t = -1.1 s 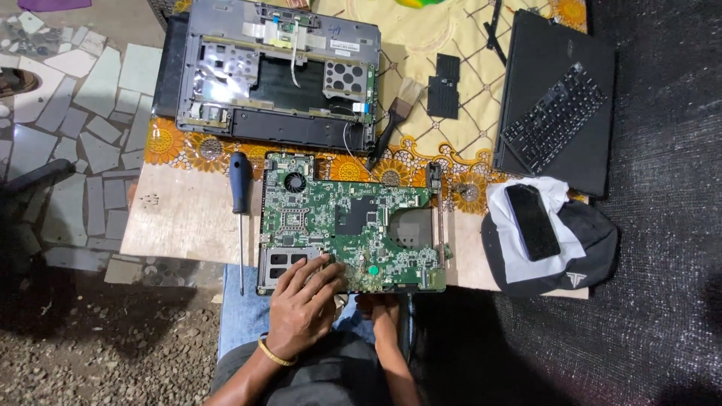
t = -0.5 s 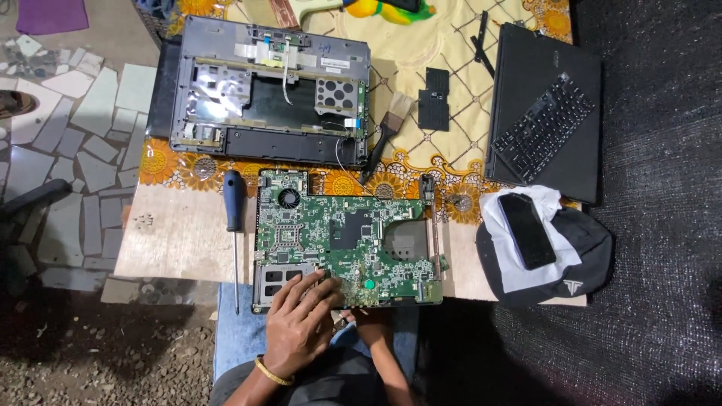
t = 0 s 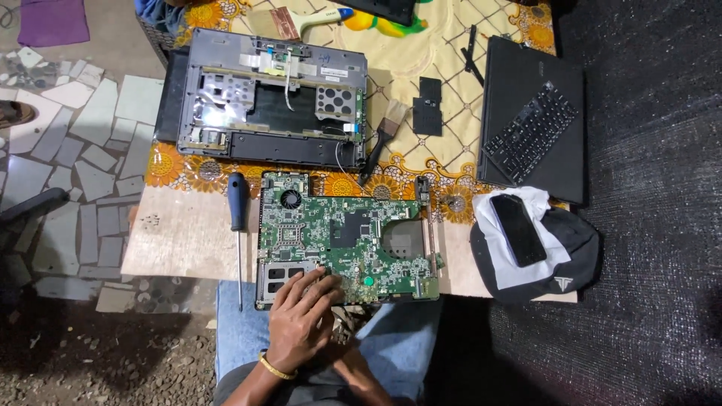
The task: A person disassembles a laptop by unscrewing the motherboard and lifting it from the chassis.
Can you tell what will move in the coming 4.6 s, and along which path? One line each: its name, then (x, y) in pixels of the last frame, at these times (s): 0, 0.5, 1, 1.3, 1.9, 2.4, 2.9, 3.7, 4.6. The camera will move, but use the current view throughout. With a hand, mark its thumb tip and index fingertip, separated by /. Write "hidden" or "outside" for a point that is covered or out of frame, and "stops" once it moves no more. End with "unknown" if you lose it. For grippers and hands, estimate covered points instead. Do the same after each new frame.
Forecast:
gray laptop chassis with screen assembly: (274, 100) (274, 100) (274, 100) (274, 100) (274, 100) (274, 100) (276, 95) (263, 100) (347, 88)
left hand: (328, 307)/(344, 290) (328, 306)/(344, 290) (332, 306)/(345, 289) (331, 306)/(345, 289) (332, 307)/(346, 291) (208, 139)/(190, 119) (189, 72)/(163, 71) (173, 76)/(178, 77) (264, 65)/(246, 60)
right hand: (284, 379)/(287, 359) (335, 377)/(345, 370) (346, 388)/(349, 388) (356, 397)/(352, 403) (353, 379)/(353, 373) (401, 190)/(394, 190) (356, 77)/(371, 77) (351, 77)/(344, 96) (451, 76)/(456, 75)

